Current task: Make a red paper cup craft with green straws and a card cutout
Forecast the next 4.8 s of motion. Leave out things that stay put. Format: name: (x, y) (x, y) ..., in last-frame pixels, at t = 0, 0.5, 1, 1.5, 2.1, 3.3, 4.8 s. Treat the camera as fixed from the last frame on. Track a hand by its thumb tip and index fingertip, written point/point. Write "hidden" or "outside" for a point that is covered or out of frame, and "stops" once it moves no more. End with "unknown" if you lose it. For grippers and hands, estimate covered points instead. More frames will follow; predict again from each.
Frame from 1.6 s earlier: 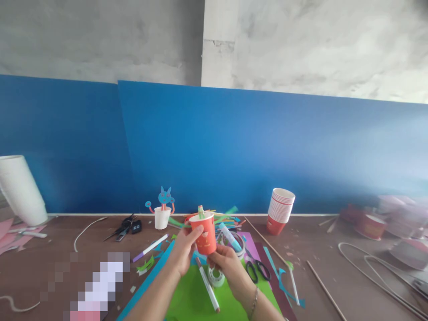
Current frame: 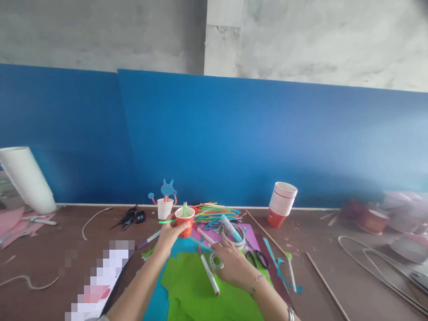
small clear tape roll: (217, 261) (218, 257) (220, 256) (199, 285) (191, 280) (197, 296) (196, 308)
white marker with reddish end: (209, 272) (209, 272) (209, 272) (209, 267) (209, 262) (202, 248) (209, 254)
left hand: (191, 222)/(183, 213) (186, 232)/(178, 224) outside/(210, 293) (177, 281)/(182, 260) (189, 296)/(193, 262) outside/(197, 270) outside/(195, 281)
right hand: (218, 272)/(211, 248) (225, 264)/(214, 249) (231, 266)/(216, 248) (200, 293)/(195, 263) (218, 269)/(212, 256) (204, 251)/(198, 254) (202, 259)/(207, 254)

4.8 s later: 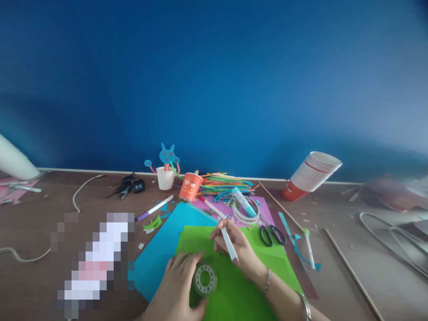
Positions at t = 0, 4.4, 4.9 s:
white marker with reddish end: (229, 243) (203, 258) (222, 272)
right hand: (213, 237)/(219, 231) (199, 260)/(205, 268) (206, 272)/(213, 278)

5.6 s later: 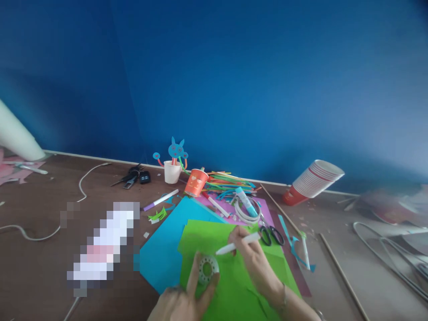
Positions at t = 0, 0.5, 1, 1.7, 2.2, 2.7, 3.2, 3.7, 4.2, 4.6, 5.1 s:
small clear tape roll: (208, 269) (221, 284) (220, 277) (218, 280) (218, 280) (219, 279) (218, 279) (218, 280) (216, 278) stops
white marker with reddish end: (237, 243) (241, 240) (241, 242) (240, 242) (241, 241) (241, 242) (243, 240) (246, 254) (241, 314) (234, 320) (217, 270)
left hand: (195, 300)/(217, 275) (211, 289)/(228, 283) (208, 290)/(222, 284) (212, 294)/(217, 262) (213, 295)/(214, 261) (228, 319)/(234, 290) (220, 310)/(234, 290) outside/(233, 289) (221, 309)/(223, 287) (220, 315)/(218, 293) outside/(227, 288)
right hand: (229, 235)/(230, 250) (236, 230)/(237, 242) (235, 231)/(237, 244) (236, 231)/(236, 243) (235, 231)/(236, 242) (235, 231)/(237, 244) (244, 227)/(238, 241) (241, 245)/(242, 260) (230, 293)/(228, 301) (222, 290)/(222, 301) (212, 267)/(215, 275)

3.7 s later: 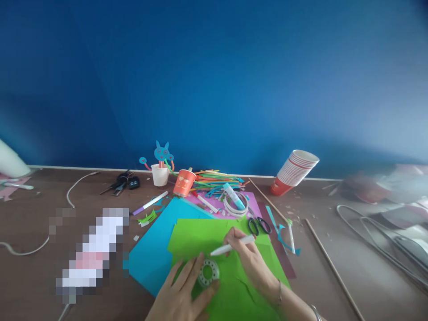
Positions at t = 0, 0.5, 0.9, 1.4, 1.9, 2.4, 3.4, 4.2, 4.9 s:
small clear tape roll: (208, 273) (206, 271) (205, 271) (205, 273) (206, 274) (205, 272) (184, 228) (187, 219) hidden
white marker with reddish end: (232, 245) (226, 300) (220, 306) (205, 263) (220, 257) (226, 298) (243, 238) (243, 239) (248, 235)
left hand: (210, 311)/(221, 279) (211, 299)/(213, 279) (211, 305)/(208, 285) (211, 311)/(216, 279) (210, 312)/(219, 277) (212, 308)/(213, 281) (187, 231)/(180, 212) (189, 240)/(198, 224) (200, 207)/(203, 211)
right hand: (227, 237)/(228, 251) (217, 283)/(214, 290) (209, 281)/(210, 290) (200, 260)/(204, 267) (209, 258)/(216, 270) (213, 282)/(211, 287) (238, 226)/(238, 241) (239, 227)/(238, 242) (247, 226)/(240, 236)

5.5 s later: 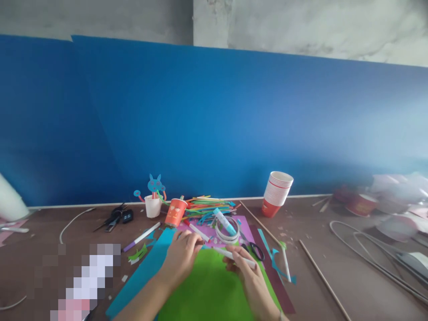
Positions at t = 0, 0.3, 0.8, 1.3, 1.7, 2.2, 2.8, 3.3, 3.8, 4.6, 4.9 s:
white marker with reddish end: (235, 257) (233, 257) (228, 279) (226, 290) (226, 292) (225, 290) (224, 285) (224, 285) (224, 284) (229, 287) (228, 288)
left hand: (198, 241)/(202, 243) (198, 268)/(206, 265) (194, 260)/(195, 263) stops
right hand: (234, 250)/(225, 248) (229, 247)/(225, 254) (213, 268)/(221, 278) (212, 290)/(220, 298) (212, 291)/(220, 298) (210, 288)/(218, 295) (210, 281)/(218, 289) (209, 281)/(218, 288) (209, 280)/(217, 287) (217, 287)/(222, 292) (217, 291)/(223, 294)

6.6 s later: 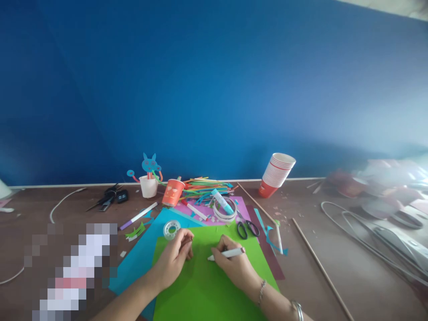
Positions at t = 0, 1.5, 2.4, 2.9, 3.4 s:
right hand: (214, 250)/(221, 257) (213, 261)/(222, 266) (210, 258)/(216, 264) (213, 261)/(218, 266) (220, 254)/(227, 258)

